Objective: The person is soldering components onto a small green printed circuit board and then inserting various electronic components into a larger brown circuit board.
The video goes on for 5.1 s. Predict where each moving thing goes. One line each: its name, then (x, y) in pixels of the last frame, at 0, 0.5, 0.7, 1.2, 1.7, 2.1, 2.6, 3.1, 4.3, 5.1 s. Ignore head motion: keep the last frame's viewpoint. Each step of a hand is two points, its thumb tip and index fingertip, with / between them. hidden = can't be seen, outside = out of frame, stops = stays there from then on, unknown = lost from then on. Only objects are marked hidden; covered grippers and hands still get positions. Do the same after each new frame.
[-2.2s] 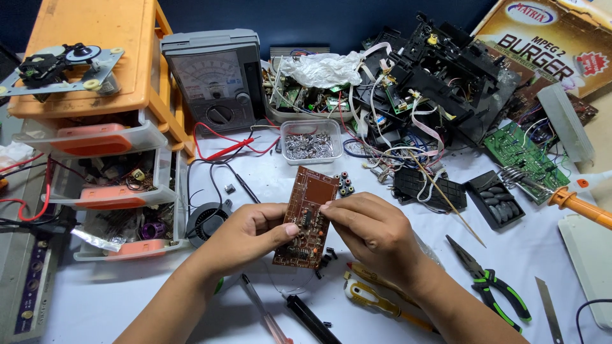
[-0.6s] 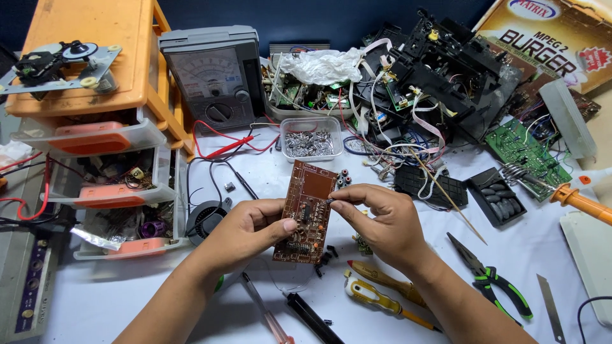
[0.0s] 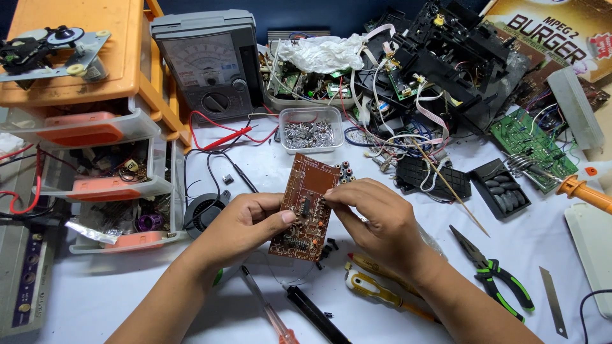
brown circuit board with green underside: (304, 207) (303, 210) (304, 211) (304, 213) (303, 214) (305, 210) (304, 212) (304, 214) (301, 217) (300, 220)
left hand: (294, 215)/(311, 205) (295, 217)/(311, 204) (296, 218)/(311, 204) (297, 219)/(312, 207) (294, 219)/(311, 207) (296, 216)/(312, 206) (300, 215)/(314, 191) (297, 217)/(311, 190) (295, 215)/(311, 192) (294, 218)/(313, 196)
right hand: (334, 199)/(325, 198) (331, 202)/(321, 203) (329, 203)/(322, 204) (327, 204)/(320, 206) (329, 204)/(319, 205) (331, 201)/(321, 201) (332, 202)/(321, 202) (331, 204)/(321, 204) (327, 206)/(317, 207) (324, 211)/(314, 210)

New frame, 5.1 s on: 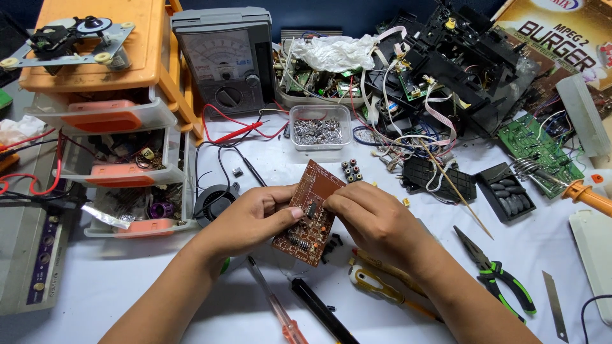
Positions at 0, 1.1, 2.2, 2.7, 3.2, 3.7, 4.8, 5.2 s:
brown circuit board with green underside: (309, 213) (307, 208) (349, 213) (352, 248) (352, 246) (350, 242) (323, 220) (320, 226)
left hand: (303, 210)/(321, 191) (297, 204)/(313, 185) (319, 223)/(341, 210) (334, 249)/(347, 241) (321, 241)/(347, 243) (332, 243)/(345, 236) (337, 220)/(330, 206) (338, 226)/(332, 209)
right hand: (333, 205)/(323, 203) (360, 191)/(349, 180) (356, 234)/(362, 212) (371, 274)/(373, 245) (366, 266)/(369, 243) (361, 252)/(364, 236) (346, 227)/(346, 194) (344, 232)/(343, 199)

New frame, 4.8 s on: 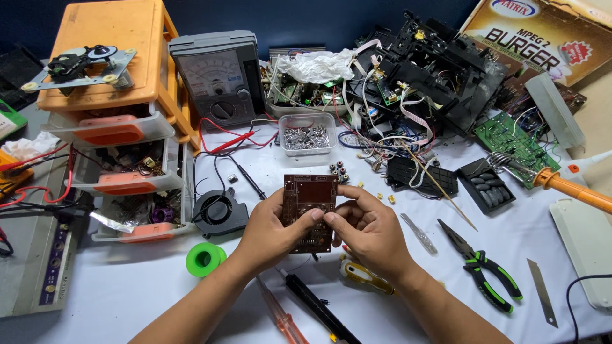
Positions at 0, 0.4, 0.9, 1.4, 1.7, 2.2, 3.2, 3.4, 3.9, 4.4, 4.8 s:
brown circuit board with green underside: (309, 213) (306, 218) (306, 217) (308, 213) (316, 205) (316, 171) (307, 175) (300, 167) (280, 152) (275, 148) (248, 135)
wooden-handled paintbrush: (377, 259) (377, 259) (377, 259) (377, 259) (377, 259) (377, 259) (377, 259) (377, 259) (377, 259) (386, 267) (389, 252)
left hand: (320, 210)/(315, 200) (322, 216)/(317, 203) (321, 218)/(317, 204) (319, 209)/(316, 201) (318, 209)/(322, 197) (312, 190)/(313, 169) (304, 188)/(305, 186) (300, 181)/(299, 182) (286, 165)/(284, 163) (280, 164)/(280, 149) (257, 151)/(253, 144)
right hand: (330, 218)/(329, 189) (328, 222)/(327, 193) (327, 222)/(327, 194) (330, 217)/(330, 189) (335, 210)/(336, 181) (336, 179)/(335, 150) (320, 178)/(320, 159) (329, 170)/(330, 145) (353, 229)/(344, 223) (393, 272)/(396, 272) (401, 258)/(398, 255)

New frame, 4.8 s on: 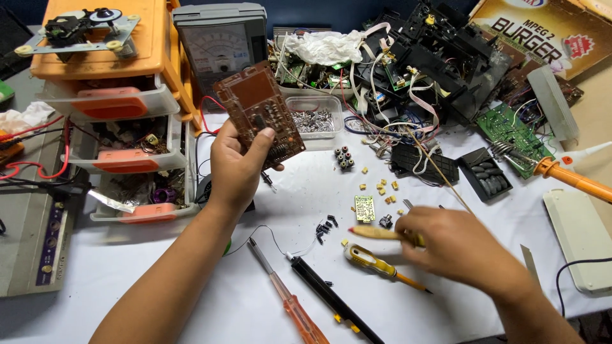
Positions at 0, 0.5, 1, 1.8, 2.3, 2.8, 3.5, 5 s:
brown circuit board with green underside: (260, 115) (249, 114) (254, 116) (258, 117) (266, 120) (268, 122) (273, 125) (289, 138)
wooden-handled paintbrush: (400, 236) (302, 258) (356, 272) (349, 268) stops
yellow tester screwdriver: (383, 268) (383, 268) (383, 268) (360, 267) (355, 268) stops
left hand: (269, 132)/(264, 125) (258, 130)/(251, 119) (263, 131)/(257, 116) (267, 133)/(260, 121) (277, 133)/(272, 127) (278, 132)/(273, 126) (283, 134)/(279, 126) (295, 145)/(293, 143)
right hand: (407, 243)/(404, 240) (309, 270)/(308, 273) (357, 297)/(361, 296) (365, 277)/(355, 255) (339, 214)/(334, 212) (331, 220)/(325, 218) (342, 197)/(336, 190) (334, 140)/(331, 132)

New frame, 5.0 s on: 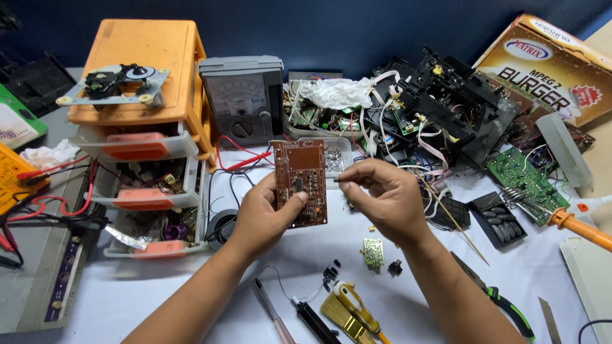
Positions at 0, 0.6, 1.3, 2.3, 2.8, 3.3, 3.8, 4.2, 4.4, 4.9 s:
brown circuit board with green underside: (300, 183) (304, 186) (307, 194) (305, 193) (307, 194) stops
small black capacitor: (338, 180) (324, 192) (326, 193) (327, 188) (326, 189) (323, 190) stops
left hand: (305, 190)/(304, 187) (309, 197)/(297, 178) (306, 200)/(302, 179) (309, 201)/(304, 181) (309, 198)/(304, 179) (309, 203)/(306, 183) (313, 206)/(307, 189) (312, 204)/(306, 190) stops
right hand: (343, 187)/(341, 179) (332, 197)/(329, 188) (332, 198)/(330, 188) (336, 191)/(331, 184) (331, 195)/(331, 188) (328, 193)/(330, 187) (328, 196)/(327, 192) (325, 196)/(324, 193) stops

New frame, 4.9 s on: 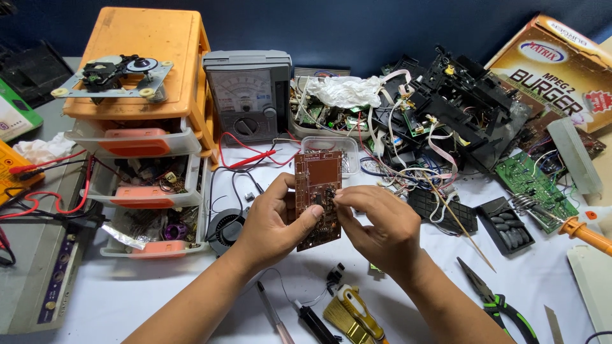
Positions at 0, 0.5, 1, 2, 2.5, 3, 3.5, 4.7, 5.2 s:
brown circuit board with green underside: (318, 200) (318, 201) (318, 200) (320, 202) (321, 201) (323, 197) (320, 194) (326, 188) (316, 187)
left hand: (318, 207)/(313, 193) (319, 206)/(313, 194) (318, 208)/(312, 196) (318, 213)/(314, 199) (319, 212)/(315, 196) (320, 209)/(315, 196) (320, 205)/(315, 192) (333, 204)/(328, 180) (327, 195)/(319, 172)
right hand: (334, 201)/(333, 199) (336, 201)/(338, 210) (335, 203)/(336, 222) (337, 208)/(345, 226) (339, 207)/(345, 227) (337, 203)/(341, 223) (334, 200)/(331, 204) (347, 187)/(350, 189) (340, 190)/(338, 191)

